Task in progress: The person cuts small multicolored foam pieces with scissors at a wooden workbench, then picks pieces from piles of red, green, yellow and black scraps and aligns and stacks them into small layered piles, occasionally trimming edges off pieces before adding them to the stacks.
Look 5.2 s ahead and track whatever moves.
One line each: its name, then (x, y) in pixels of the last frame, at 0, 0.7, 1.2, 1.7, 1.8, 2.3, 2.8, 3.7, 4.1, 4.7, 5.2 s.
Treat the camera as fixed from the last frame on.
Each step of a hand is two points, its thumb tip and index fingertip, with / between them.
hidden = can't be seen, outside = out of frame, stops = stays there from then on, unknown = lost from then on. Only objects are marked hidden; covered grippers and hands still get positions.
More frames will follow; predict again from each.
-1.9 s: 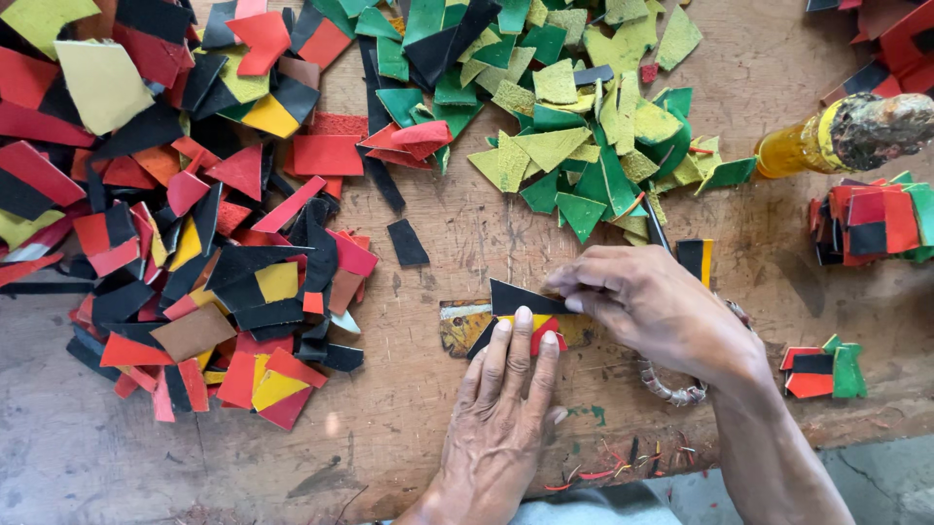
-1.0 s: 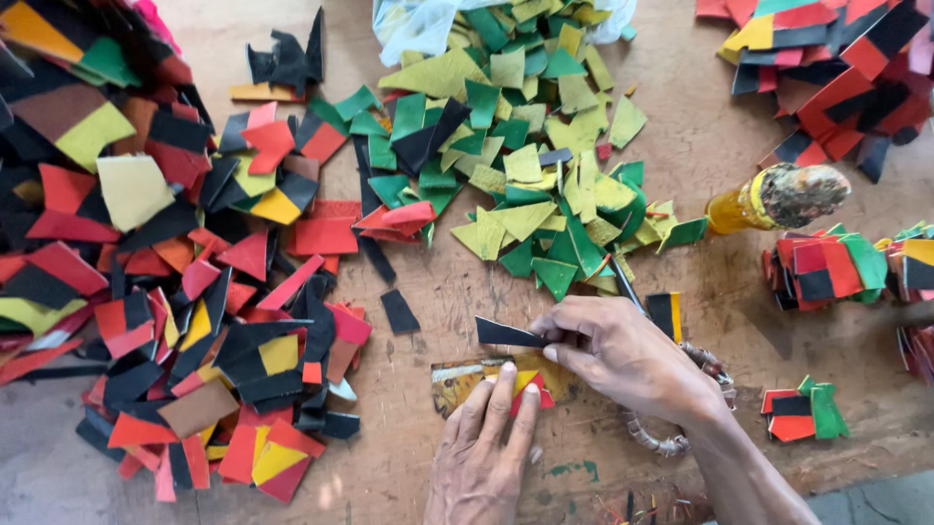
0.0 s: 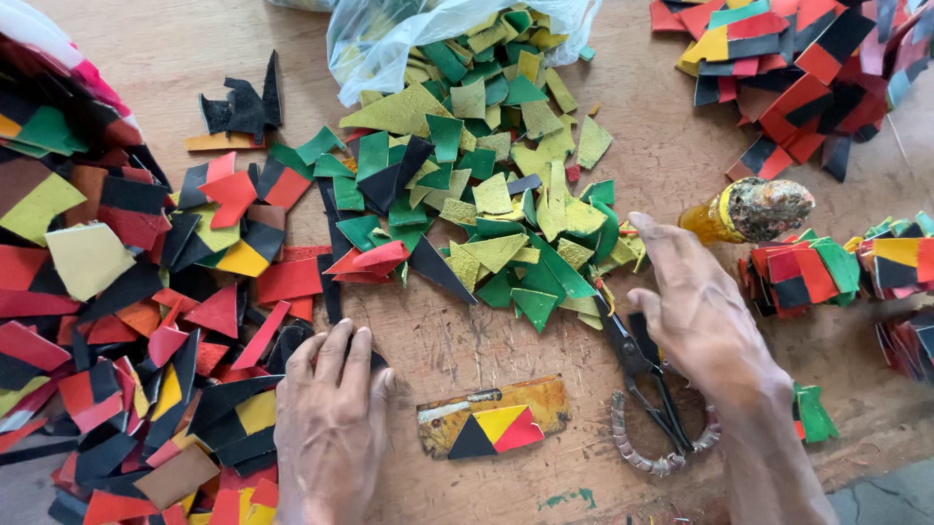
curved notched green foam piece: hidden hidden (514, 206) (541, 223) (529, 217) (597, 208) (605, 182) stops
left hand: (386, 374)/(360, 328) (544, 343)/(551, 276) (448, 276)/(458, 248) (494, 285)/(518, 203) (504, 294)/(514, 207) (458, 333)/(481, 288) (463, 343)/(479, 287) (503, 302)/(495, 260) (430, 320)/(399, 258) (454, 336)/(429, 269) (450, 330)/(439, 265)
right hand: (631, 294)/(638, 210) (563, 215)/(558, 158) (619, 324)/(641, 269) (563, 265)/(585, 200) (554, 246)/(560, 206) (610, 226)/(628, 185) (537, 299)/(542, 245) (546, 225)/(573, 161) (573, 201)/(571, 147) (526, 184)/(525, 165) (435, 196)/(437, 149)

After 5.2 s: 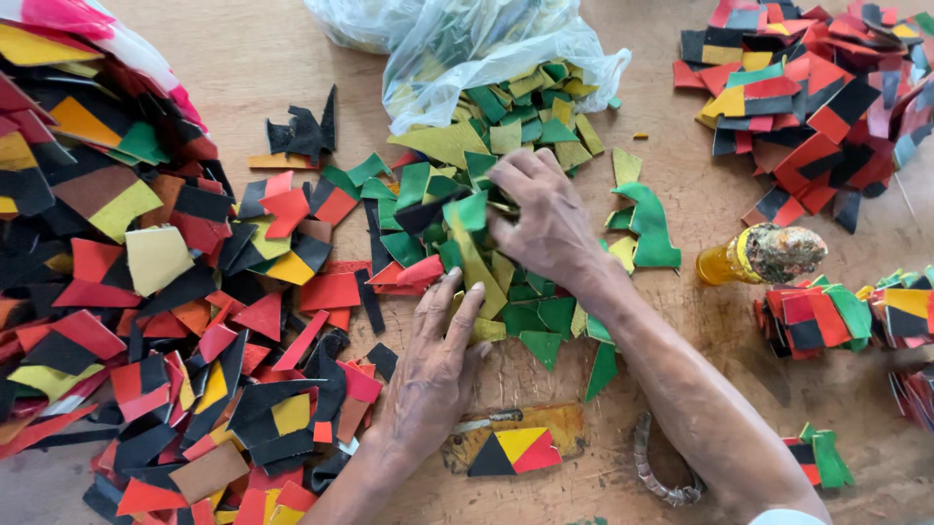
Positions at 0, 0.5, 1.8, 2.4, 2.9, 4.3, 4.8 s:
large green triangular foam piece with yellow back: (444, 143) (444, 143) (444, 143) (468, 231) (556, 161) hidden hidden
left hand: (482, 346)/(477, 283) (477, 339)/(439, 270) (476, 339)/(458, 286) (471, 341)/(455, 293) (470, 341)/(444, 292) (475, 345)/(463, 283) (453, 321)/(439, 284)
right hand: (476, 221)/(482, 179) (580, 287)/(554, 237) (505, 282)/(518, 242) (482, 252)/(477, 204) (576, 186)/(574, 166) (558, 217)/(558, 199) (519, 284)/(510, 232)

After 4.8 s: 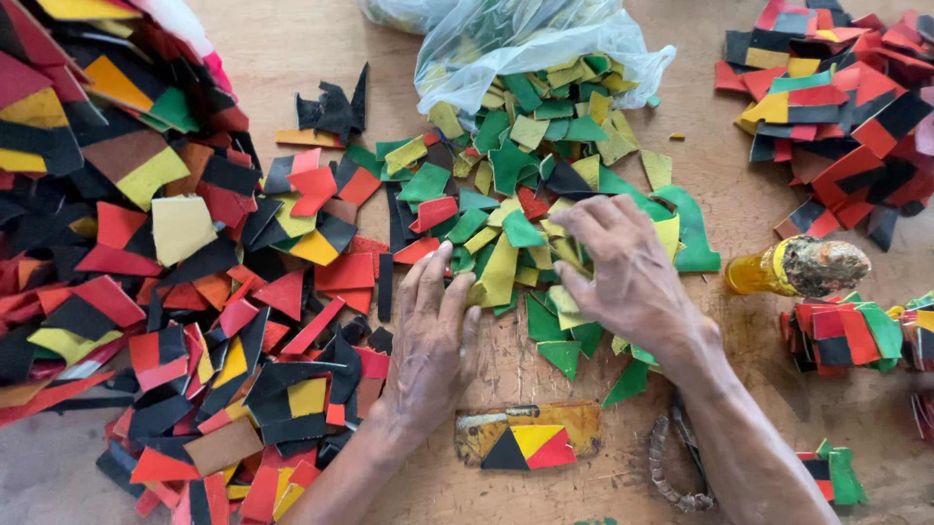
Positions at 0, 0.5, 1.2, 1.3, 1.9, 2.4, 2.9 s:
large green triangular foam piece with yellow back: hidden (524, 217) (638, 140) (619, 179) (560, 384) (572, 420) (555, 316)
left hand: (479, 313)/(469, 274) (467, 313)/(464, 281) (458, 330)/(476, 282) (450, 329)/(473, 285) (480, 424)/(483, 397) (518, 403)/(520, 388) (477, 375)/(474, 336)
right hand: (550, 280)/(545, 226) (545, 230)/(536, 209) (633, 162)/(621, 143) (622, 198)/(617, 170) (567, 382)/(564, 366) (578, 408)/(571, 372) (572, 279)/(571, 246)

